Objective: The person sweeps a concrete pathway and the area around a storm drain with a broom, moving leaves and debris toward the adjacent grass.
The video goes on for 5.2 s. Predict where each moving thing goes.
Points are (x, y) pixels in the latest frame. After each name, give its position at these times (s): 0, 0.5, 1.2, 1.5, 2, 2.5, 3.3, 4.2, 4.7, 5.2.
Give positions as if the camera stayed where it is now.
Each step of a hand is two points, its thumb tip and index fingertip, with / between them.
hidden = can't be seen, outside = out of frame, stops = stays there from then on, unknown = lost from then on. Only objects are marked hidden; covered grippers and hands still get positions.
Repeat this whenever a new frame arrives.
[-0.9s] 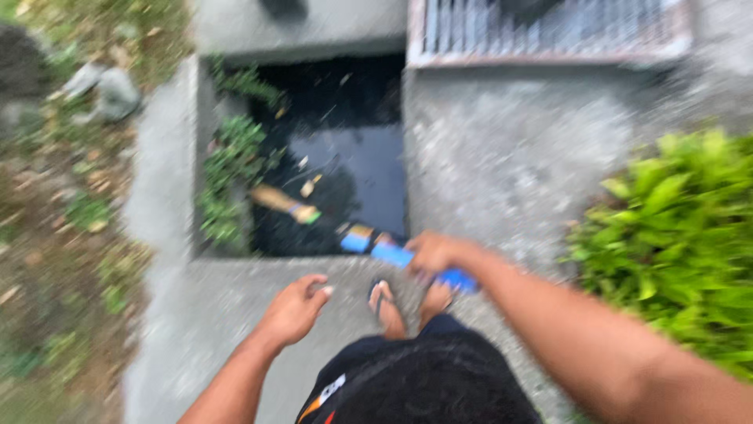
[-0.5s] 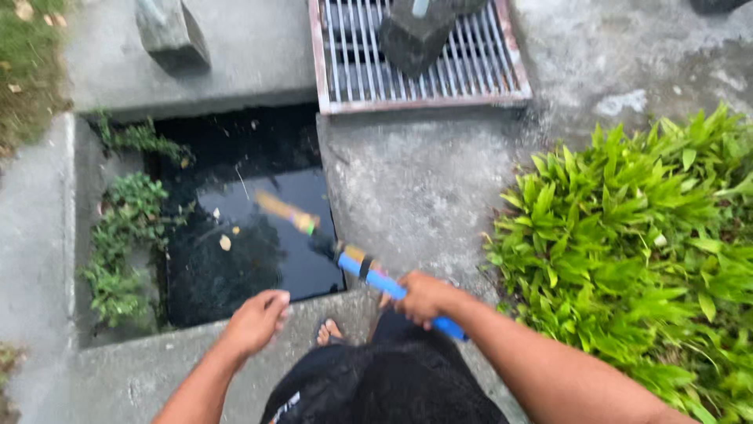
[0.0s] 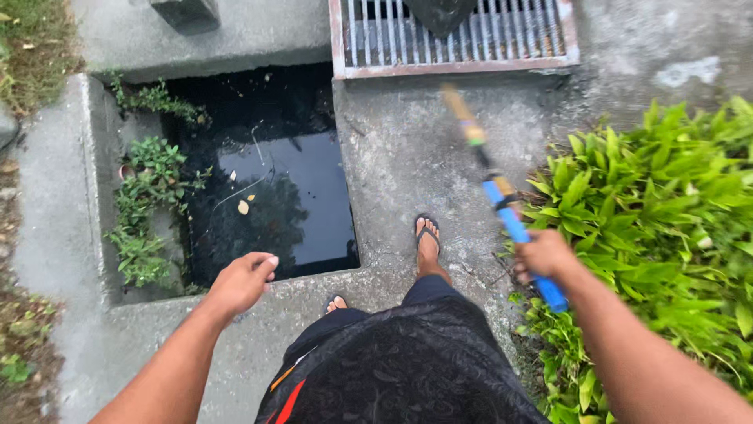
broom with blue handle: (497, 194) (537, 107) (402, 115) (491, 114) (366, 157) (596, 105) outside outside outside outside
left hand: (276, 263)/(274, 262) (363, 200)/(352, 201) (383, 184)/(367, 185) (352, 199)/(340, 202) (320, 210)/(312, 208) (400, 121)/(392, 127) outside outside outside outside
right hand: (515, 245)/(512, 246) (558, 131)/(560, 143) (437, 136)/(436, 141) (498, 156)/(498, 159) (436, 187)/(430, 191) (625, 163)/(623, 172) outside outside outside outside

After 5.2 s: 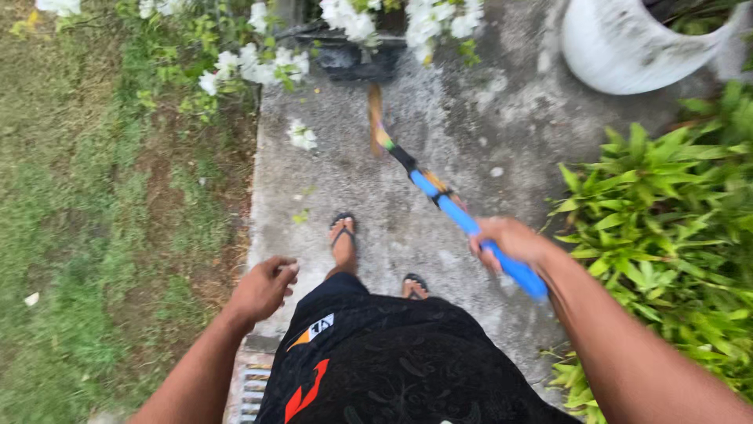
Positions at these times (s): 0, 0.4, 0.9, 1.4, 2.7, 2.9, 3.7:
broom with blue handle: (433, 191) (347, 110) (345, 134) (409, 242) (496, 303) (486, 228) outside
left hand: (291, 268)/(291, 265) (192, 208)/(194, 209) (232, 162)/(234, 165) (261, 171)/(261, 173) (321, 204)/(318, 198) (350, 174)/(348, 173) outside/(403, 8)
right hand: (473, 239)/(477, 248) (375, 126)/(373, 135) (370, 174)/(368, 183) (418, 304)/(416, 310) (488, 332)/(484, 337) (480, 270)/(476, 277) (593, 57)/(593, 57)

